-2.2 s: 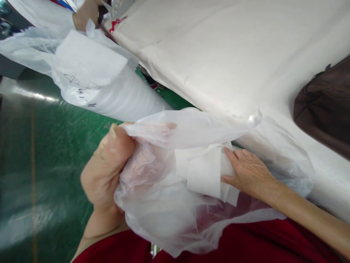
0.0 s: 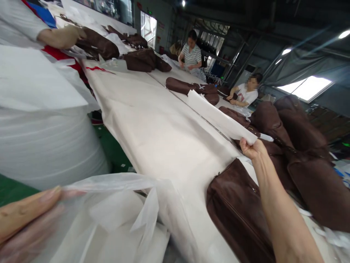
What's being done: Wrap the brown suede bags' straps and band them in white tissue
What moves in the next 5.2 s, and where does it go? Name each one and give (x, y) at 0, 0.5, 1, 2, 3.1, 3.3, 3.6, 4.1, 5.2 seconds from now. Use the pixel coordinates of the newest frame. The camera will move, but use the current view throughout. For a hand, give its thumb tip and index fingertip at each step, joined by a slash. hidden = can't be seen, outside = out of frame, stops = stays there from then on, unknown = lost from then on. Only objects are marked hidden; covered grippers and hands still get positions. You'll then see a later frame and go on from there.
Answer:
translucent plastic bag: hidden hidden outside (137, 240) (126, 255) (125, 253) (105, 246) (93, 233) (114, 259)
small stack of white tissue sheets: (221, 119) (216, 142) (143, 177) stops
fanned stack of white tissue sheets: hidden hidden outside outside (114, 254) (120, 249) (129, 236) (150, 208) (151, 175)
right hand: (245, 134)/(247, 134) (233, 149)/(235, 147) (228, 148)/(232, 149) outside outside/(138, 255) (140, 248)/(145, 231) (149, 225)/(156, 215) (165, 212)/(174, 202) (182, 158)/(188, 156)

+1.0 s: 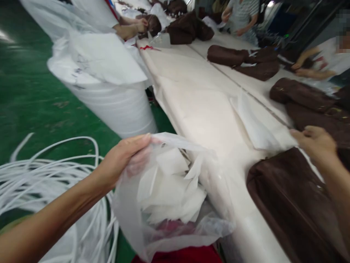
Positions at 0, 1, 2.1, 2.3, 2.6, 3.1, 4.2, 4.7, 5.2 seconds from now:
translucent plastic bag: (170, 197) (176, 188) (168, 193) (168, 193) (156, 184) (148, 174) (165, 193) (183, 170) (183, 170)
fanned stack of white tissue sheets: (170, 188) (160, 196) (168, 188) (173, 187) (179, 180) (193, 167) (198, 140) (234, 141) (269, 83)
left hand: (152, 139)/(159, 146) (145, 143)/(156, 149) (139, 149)/(146, 153) (139, 148)/(145, 152) (139, 146)/(145, 149) (139, 144)/(143, 148) (192, 152)/(194, 131) (244, 134)/(239, 124) (286, 93)/(265, 88)
right hand: (284, 129)/(289, 131) (198, 218)/(191, 221) (183, 200)/(182, 195) (185, 191)/(187, 182) (193, 178)/(196, 174) (205, 173)/(211, 168) (231, 128)/(236, 128) (302, 88)/(300, 72) (260, 146)/(247, 152)

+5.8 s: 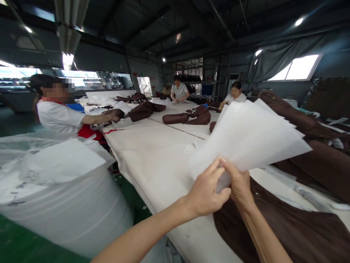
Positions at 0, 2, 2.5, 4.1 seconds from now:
fanned stack of white tissue sheets: (246, 139) (196, 178) stops
brown suede handbag: (284, 230) (284, 230) (284, 230) (300, 239)
left hand: (225, 186)/(226, 164) (195, 176)/(194, 167) (193, 167)/(193, 165) outside
right hand: (225, 159)/(228, 154) (201, 164)/(207, 164) (241, 222)/(236, 219) outside

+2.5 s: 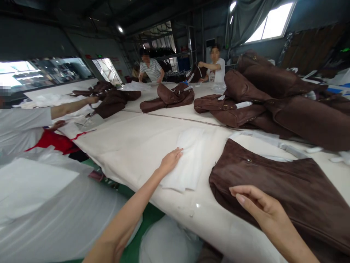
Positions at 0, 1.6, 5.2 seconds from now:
brown suede handbag: (276, 194) (286, 189) (247, 171)
left hand: (184, 153)/(184, 151) outside/(329, 256) unknown
right hand: (238, 197)/(233, 194) outside outside

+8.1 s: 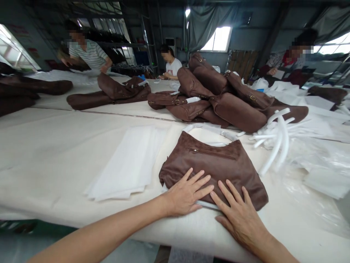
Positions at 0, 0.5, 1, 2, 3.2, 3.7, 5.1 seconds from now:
brown suede handbag: (213, 169) (205, 167) (219, 167) (213, 167) stops
translucent white tissue strip: (194, 254) (194, 254) (194, 254) (211, 137) (205, 161) (209, 163) (214, 174)
left hand: (201, 209)/(212, 188) (185, 196)/(209, 187) (195, 183)/(215, 175) (197, 195)/(209, 187) (193, 193)/(209, 188) (194, 195)/(209, 188) (195, 209)/(214, 192)
right hand: (222, 212)/(212, 195) (213, 210)/(203, 182) (207, 232)/(204, 225) (208, 131)/(210, 134) (219, 169)/(209, 168) (220, 175)/(210, 174) (223, 181)/(224, 192)

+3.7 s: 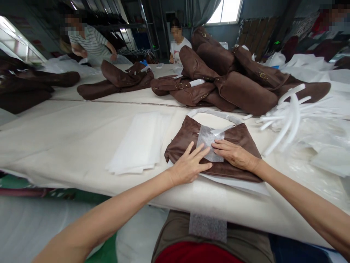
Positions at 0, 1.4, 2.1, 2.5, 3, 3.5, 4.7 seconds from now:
translucent white tissue strip: (211, 143) (215, 152) (213, 153) (214, 146) hidden hidden (214, 149)
left hand: (198, 171)/(211, 165) (198, 182)/(215, 168) (205, 158)/(202, 155) (208, 163)/(224, 156) unknown
right hand: (221, 154)/(212, 153) (223, 158)/(224, 168) (217, 148)/(226, 159) (217, 147)/(225, 158) (237, 141)/(235, 150) outside outside

